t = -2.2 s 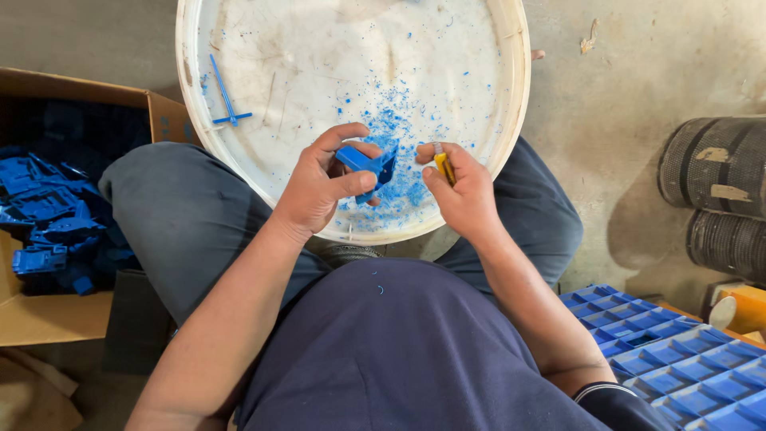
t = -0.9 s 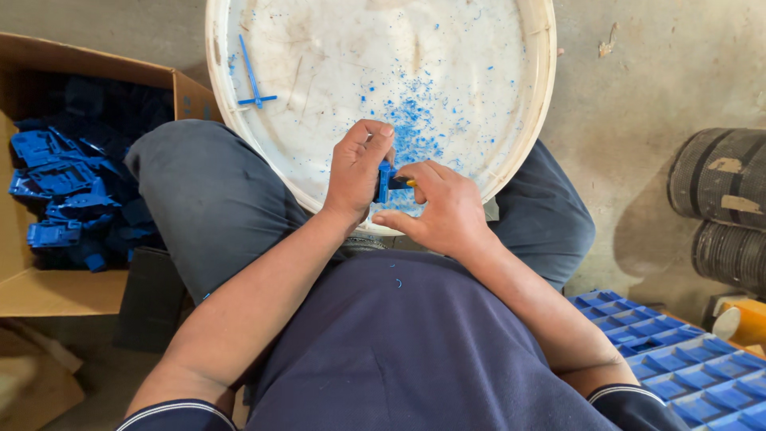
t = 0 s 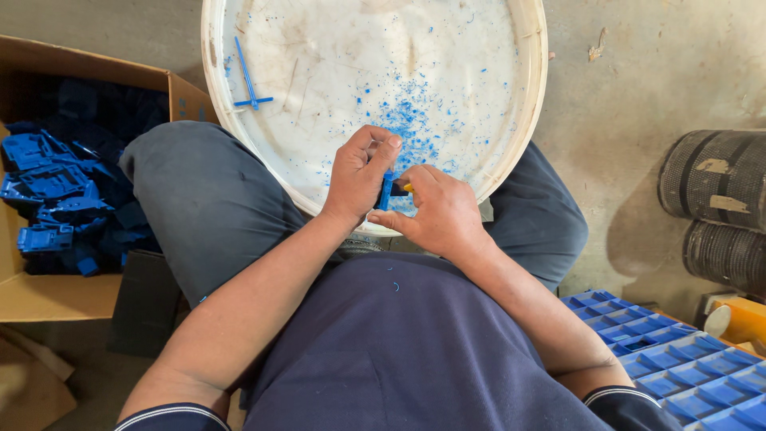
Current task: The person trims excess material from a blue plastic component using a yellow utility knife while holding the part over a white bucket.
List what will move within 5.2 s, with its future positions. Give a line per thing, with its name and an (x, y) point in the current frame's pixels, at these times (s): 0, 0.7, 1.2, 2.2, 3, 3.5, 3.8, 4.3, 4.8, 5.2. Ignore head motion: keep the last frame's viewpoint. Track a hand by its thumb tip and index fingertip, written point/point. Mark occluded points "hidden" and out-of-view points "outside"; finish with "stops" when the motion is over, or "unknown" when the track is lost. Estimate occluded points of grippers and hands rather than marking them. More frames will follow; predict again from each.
yellow utility knife: (406, 187) (404, 192) (407, 191) (406, 197) (404, 206) (432, 175) (423, 175) (419, 177) (416, 188) (417, 184)
left hand: (397, 141)/(397, 146) (400, 142)/(399, 145) (402, 141)/(401, 146) (400, 137)/(399, 143) (392, 132)/(391, 143) (392, 140)/(395, 170) (390, 140)/(393, 162) (391, 140)/(395, 166) (397, 142)/(400, 166) (398, 142)/(394, 171)
right hand: (371, 222)/(401, 188) (373, 218)/(411, 196) (373, 216)/(409, 195) (372, 214)/(411, 203) (373, 212)/(414, 210) (408, 174)/(419, 175) (387, 206)/(420, 175) (382, 220)/(421, 179) (379, 213)/(416, 188) (378, 214)/(418, 186)

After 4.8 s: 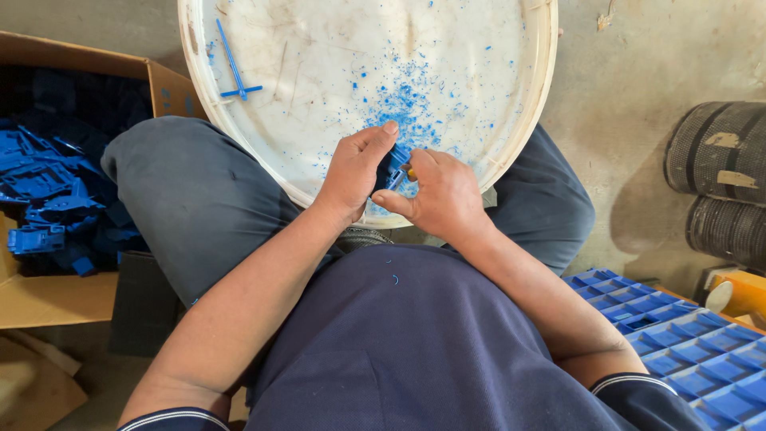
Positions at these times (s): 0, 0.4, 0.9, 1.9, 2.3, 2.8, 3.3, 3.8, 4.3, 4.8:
blue plastic component: (393, 166) (391, 169) (387, 155) (388, 135) (387, 132) (376, 150) (375, 157) stops
yellow utility knife: (412, 174) (412, 170) (409, 178) (413, 161) (410, 165) hidden hidden hidden hidden (396, 168)
left hand: (390, 126)/(395, 151) (391, 126)/(388, 156) (382, 120)/(385, 139) (393, 148)/(385, 152) (393, 149)/(386, 151) (388, 120)/(382, 137) (371, 108)/(358, 140) stops
right hand: (375, 201)/(412, 174) (373, 203)/(414, 171) (379, 181)/(412, 188) (385, 167)/(413, 166) (387, 164)/(412, 173) (407, 172)/(396, 185) (390, 171)/(386, 164) (389, 171)/(389, 167) (389, 172)/(388, 167) (391, 168)/(392, 159)

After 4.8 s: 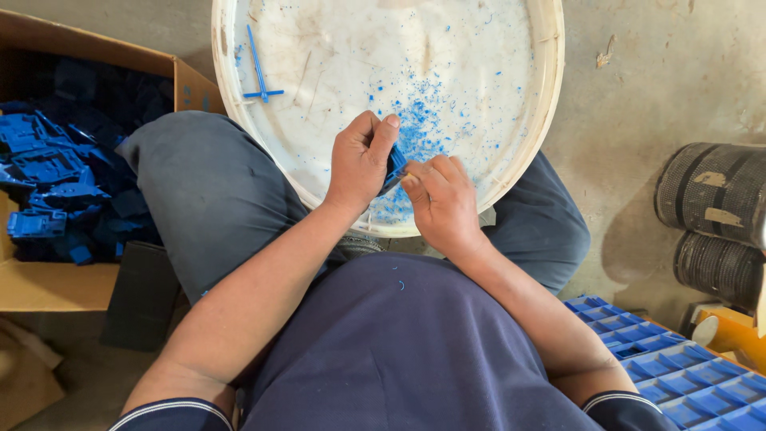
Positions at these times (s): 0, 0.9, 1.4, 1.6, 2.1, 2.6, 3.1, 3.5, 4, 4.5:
yellow utility knife: (409, 178) (425, 173) (417, 177) (416, 180) stops
left hand: (395, 120)/(378, 151) (414, 134)/(396, 157) (413, 134)/(394, 157) (414, 134)/(396, 157) (414, 129)/(394, 153) (412, 127)/(397, 154) (414, 126)/(395, 153) (412, 122)/(392, 151) stops
right hand: (404, 177)/(406, 169) (386, 206)/(419, 171) (380, 216)/(420, 175) (379, 207)/(419, 182) (382, 201)/(418, 191) (380, 205)/(417, 180) (379, 203)/(415, 183) (381, 200)/(416, 193) stops

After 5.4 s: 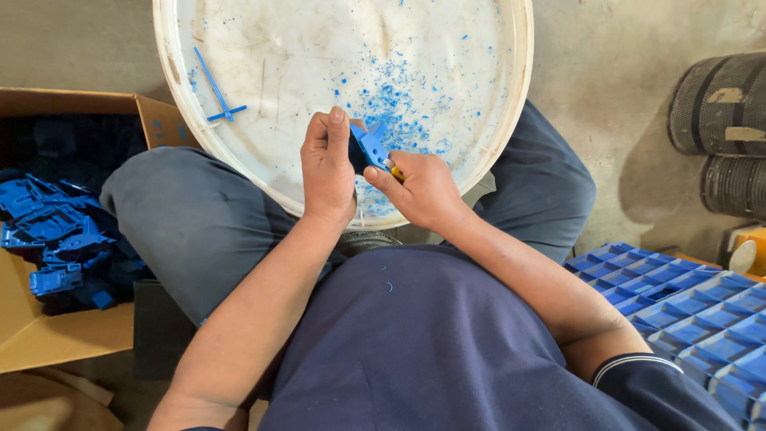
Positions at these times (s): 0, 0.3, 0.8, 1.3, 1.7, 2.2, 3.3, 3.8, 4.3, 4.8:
blue plastic component: (367, 147) (365, 150) (370, 165) (376, 169) (374, 164) (380, 174) (365, 160) stops
yellow utility knife: (396, 172) (393, 182) (395, 162) (404, 163) (411, 165) (421, 166) (404, 217) (413, 199) (403, 205) (396, 172)
left hand: (335, 112)/(351, 136) (333, 110)/(341, 141) (366, 118)/(363, 139) (377, 124)/(374, 140) (376, 121)/(370, 140) (392, 132)/(382, 151) (357, 117)/(356, 135) (353, 118)/(354, 139) stops
right hand: (368, 174)/(401, 184) (364, 185)/(400, 189) (401, 147)/(410, 143) (395, 152)/(404, 153) (393, 184)/(403, 183) (394, 178)/(412, 161) (386, 239)/(369, 194) (395, 225)/(385, 156) (381, 231)/(373, 174) (370, 199)/(386, 168)

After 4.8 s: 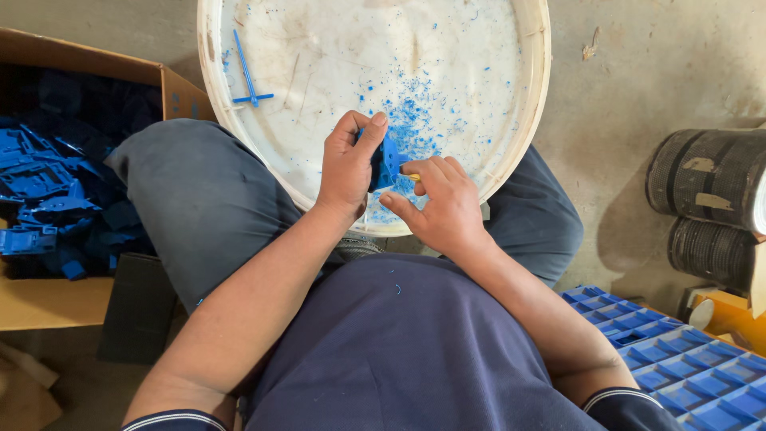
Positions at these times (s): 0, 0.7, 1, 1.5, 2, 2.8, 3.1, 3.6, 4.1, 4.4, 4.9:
blue plastic component: (383, 163) (388, 164) (389, 165) (388, 166) (391, 154) (391, 168) (390, 167) (389, 155) (397, 180) (395, 187) (393, 191)
yellow utility knife: (413, 177) (409, 179) (408, 182) (410, 197) (424, 195) (413, 188) (412, 194) (423, 176) (421, 177) (415, 176) (413, 184)
left hand: (379, 119)/(374, 139) (386, 121)/(379, 143) (391, 123)/(381, 144) (393, 125)/(383, 142) (391, 135)/(391, 124) (386, 130)/(386, 142) (385, 131)/(385, 142) (390, 137)/(381, 127) (398, 138)/(390, 139) (390, 140)/(387, 140) (392, 143)/(387, 141)
right hand: (384, 199)/(404, 171) (381, 196)/(405, 178) (376, 199)/(411, 187) (380, 205)/(408, 203) (419, 180)/(412, 186) (381, 197)/(418, 192) (382, 198)/(415, 201) (400, 177)/(408, 183) (393, 194)/(409, 178) (380, 226)/(406, 178) (379, 227)/(415, 188)

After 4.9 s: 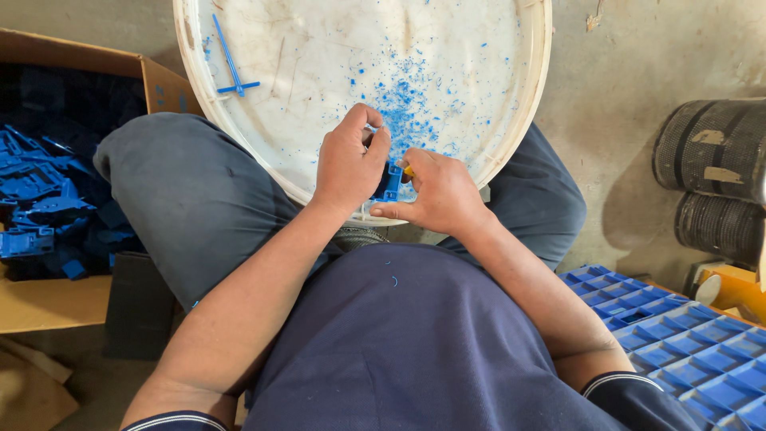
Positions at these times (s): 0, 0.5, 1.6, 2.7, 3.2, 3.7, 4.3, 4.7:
blue plastic component: (388, 181) (388, 178) (397, 163) (399, 170) stops
yellow utility knife: (408, 172) (405, 187) (428, 158) stops
left hand: (385, 130)/(379, 129) (386, 127)/(377, 127) (387, 119)/(393, 148) (393, 128)/(401, 146) (394, 128)/(401, 151) (393, 129)/(402, 150) (395, 126)/(404, 148) (395, 130)/(404, 155)
right hand: (375, 217)/(411, 176) (373, 208)/(413, 191) (397, 180)/(418, 158) (387, 190)/(427, 165) (384, 188)/(427, 168) (385, 189)/(427, 164) (384, 190)/(429, 167) (383, 190)/(429, 171)

